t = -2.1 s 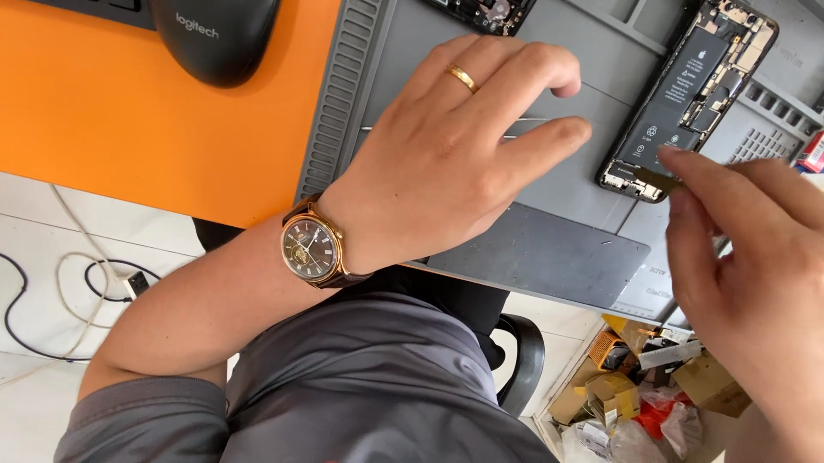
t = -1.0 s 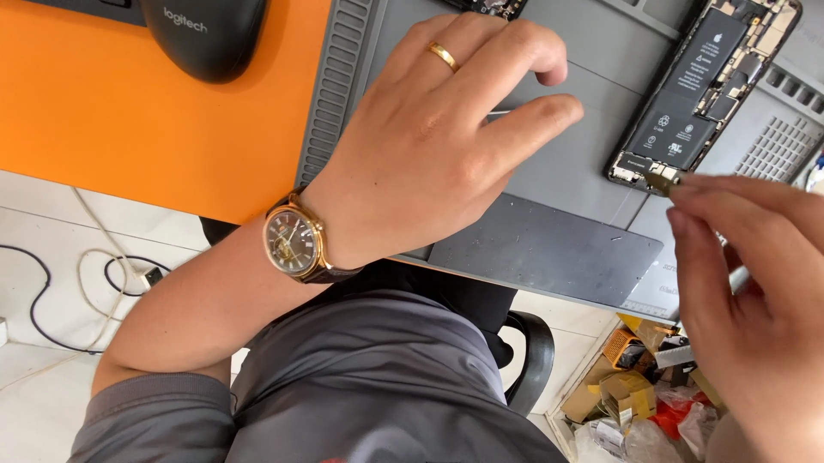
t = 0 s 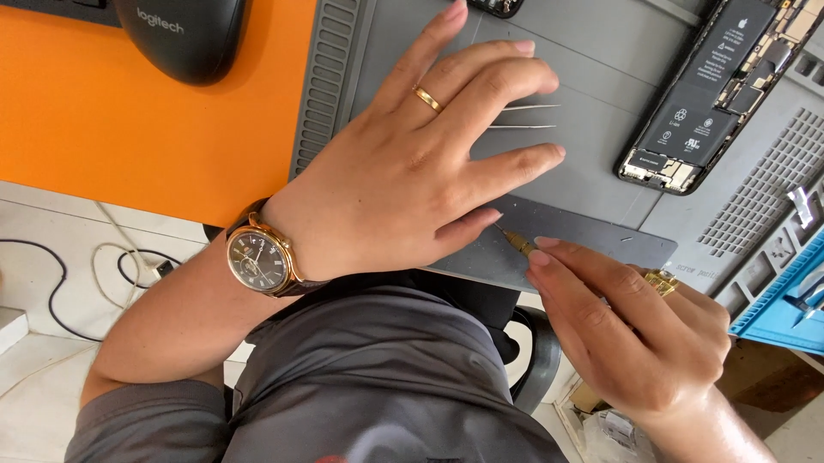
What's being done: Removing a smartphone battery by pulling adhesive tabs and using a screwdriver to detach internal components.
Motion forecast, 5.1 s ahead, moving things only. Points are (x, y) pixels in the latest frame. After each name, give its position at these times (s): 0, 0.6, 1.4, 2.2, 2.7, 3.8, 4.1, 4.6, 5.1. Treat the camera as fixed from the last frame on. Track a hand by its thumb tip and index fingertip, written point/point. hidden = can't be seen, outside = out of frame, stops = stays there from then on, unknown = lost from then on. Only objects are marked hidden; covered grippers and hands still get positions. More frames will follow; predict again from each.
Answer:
gold screwdriver: (538, 255) (719, 222) (732, 238) (641, 255) (602, 358) (773, 241) (744, 241) (733, 227) (744, 193)
left hand: (487, 193)/(548, 148) (513, 140)/(542, 145) (497, 179)/(446, 197) (533, 180)/(496, 162) (518, 187)/(493, 177) (532, 167)/(540, 157) (532, 160)/(539, 155) (531, 158)/(533, 156) (526, 156)/(540, 152)
right hand: (547, 258)/(539, 267) (714, 226)/(725, 218) (716, 237)/(740, 225) (588, 269)/(619, 222) (590, 300)/(593, 313) outside/(784, 238) (760, 244)/(725, 210) (728, 222)/(705, 196) (696, 151)/(749, 187)

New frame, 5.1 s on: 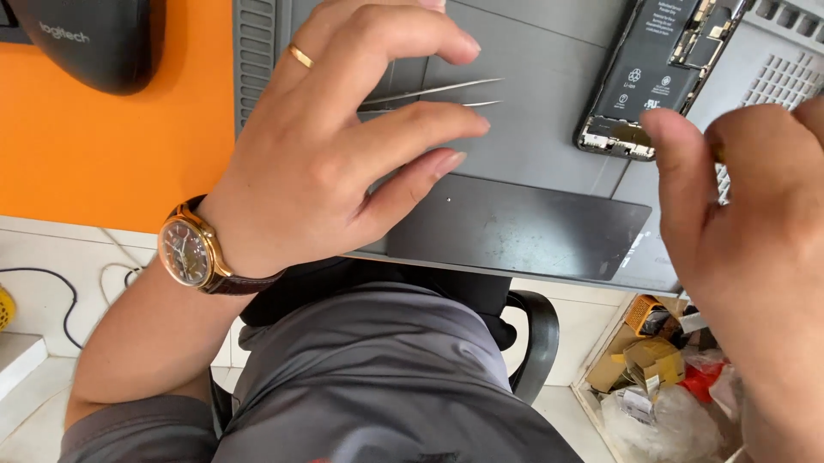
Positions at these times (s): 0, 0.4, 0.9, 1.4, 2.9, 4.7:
gold screwdriver: (712, 150) (644, 145) (647, 146) (561, 240) (749, 254) (743, 235)
left hand: (452, 132)/(472, 127) (451, 136)/(463, 131) (456, 136)/(466, 137) (447, 131)/(465, 130) (454, 259)/(463, 198) (423, 228)/(433, 225)
right hand: (658, 111)/(717, 144) (666, 141)/(636, 114) (660, 158)/(654, 133) (572, 245)/(581, 240) (766, 268)/(753, 266) (782, 256)/(691, 245)

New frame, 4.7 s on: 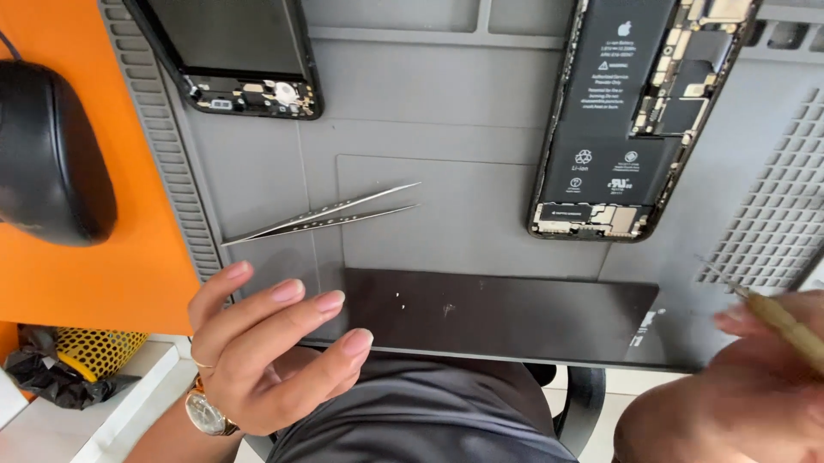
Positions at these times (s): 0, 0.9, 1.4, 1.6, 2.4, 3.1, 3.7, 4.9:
gold screwdriver: (791, 329) (663, 345) (671, 329) (661, 335) (606, 275) (567, 394) (479, 382) outside
left hand: (350, 343)/(358, 341) (397, 383)/(405, 305) (383, 398)/(393, 329) (379, 406)/(390, 333) (332, 366)/(347, 324) (330, 371)/(351, 334) (394, 372)/(394, 333) (321, 301)/(323, 252)
right hand: outside/(725, 327) (630, 324)/(650, 297) (636, 316)/(670, 298) (623, 314)/(682, 295) (578, 287)/(581, 223) (580, 394)/(591, 384) (490, 369)/(498, 355) outside

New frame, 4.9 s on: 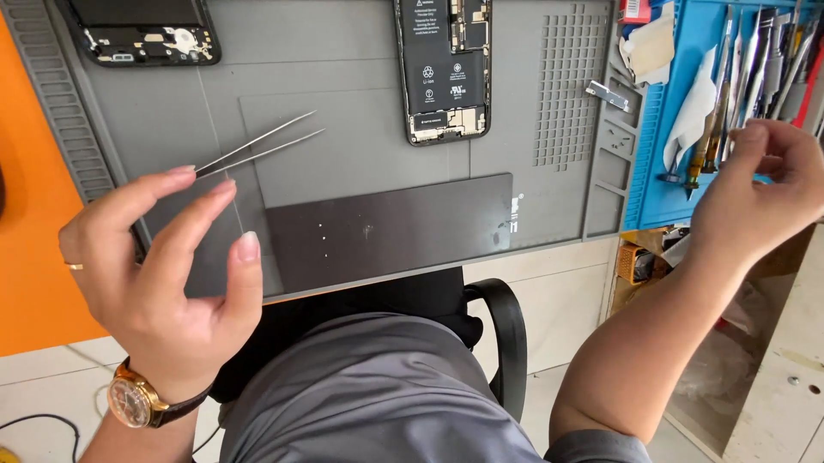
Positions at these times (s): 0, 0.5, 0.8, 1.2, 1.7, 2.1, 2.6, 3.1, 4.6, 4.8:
dark blue screwdriver: hidden hidden hidden (731, 148) (702, 134) (516, 164) (510, 156) (495, 155) (436, 259) (435, 259)
left hand: (234, 231)/(227, 190) (231, 237)/(228, 199) (232, 241)/(233, 205) (241, 245)/(238, 208) (242, 241)/(241, 205) (245, 245)/(249, 207) (244, 245)/(252, 209) (246, 243)/(253, 206) (281, 286)/(318, 248) (298, 289)/(330, 240)
right hand: (762, 131)/(750, 126) (694, 157)/(696, 158) (710, 173)/(719, 165) (751, 145)/(747, 154) (756, 190)/(698, 152) (502, 161)/(501, 139) (493, 151)/(498, 132) (460, 141)/(507, 61) (418, 253)/(428, 244) (420, 252)/(429, 244)

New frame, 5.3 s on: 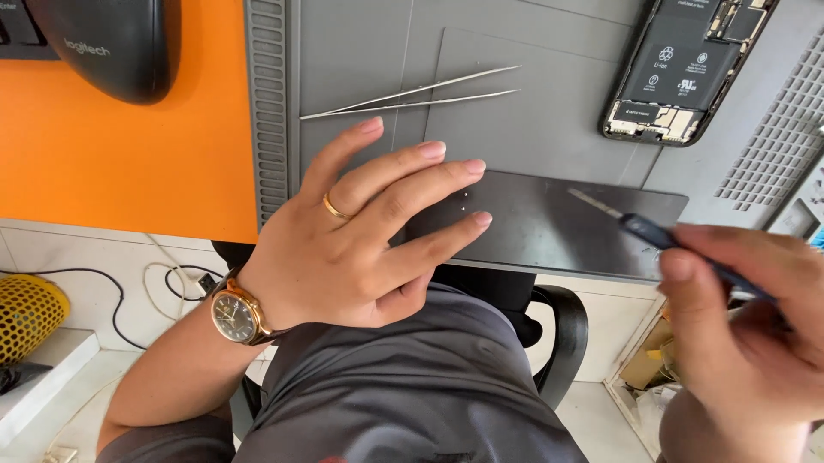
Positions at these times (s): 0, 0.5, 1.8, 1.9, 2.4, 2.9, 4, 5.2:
dark blue screwdriver: (702, 261) (772, 200) (733, 171) (757, 171) (723, 275) (743, 212) (573, 270) (760, 210)
left hand: (423, 244)/(483, 216) (413, 246)/(482, 220) (414, 248)/(478, 225) (415, 247)/(479, 223) (412, 242)/(472, 211) (422, 227)/(473, 199) (433, 242)/(484, 205) (441, 266)/(497, 222)
right hand: (672, 245)/(695, 234) (742, 177)/(749, 175) (747, 192)/(698, 129) (726, 164)/(733, 120) (687, 284)/(693, 250) (718, 196)/(734, 190) (574, 261)/(581, 261) (742, 197)/(749, 191)

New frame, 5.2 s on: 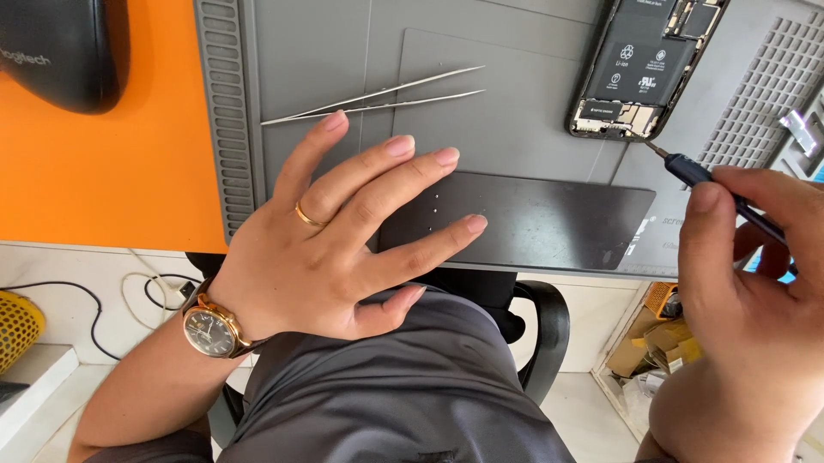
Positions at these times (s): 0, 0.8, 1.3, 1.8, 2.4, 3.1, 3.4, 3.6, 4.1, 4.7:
dark blue screwdriver: (731, 201) (728, 168) (705, 266) (589, 269) (575, 279) (733, 180) (730, 171) (709, 154) (718, 175) (729, 200)
left hand: (423, 268)/(477, 222) (421, 266)/(475, 220) (425, 267)/(472, 214) (431, 264)/(476, 205) (459, 295)/(490, 213) (461, 322)/(482, 213) (461, 321)/(478, 214) (460, 321)/(481, 212) (456, 325)/(481, 213) (457, 305)/(471, 183)
right hand: (714, 188)/(721, 182) (720, 171)/(707, 119) (664, 273)/(672, 237) (579, 251)/(590, 257) (567, 265)/(572, 269) (711, 165)/(719, 156) (703, 157)/(717, 150) (712, 144)/(724, 176) unknown

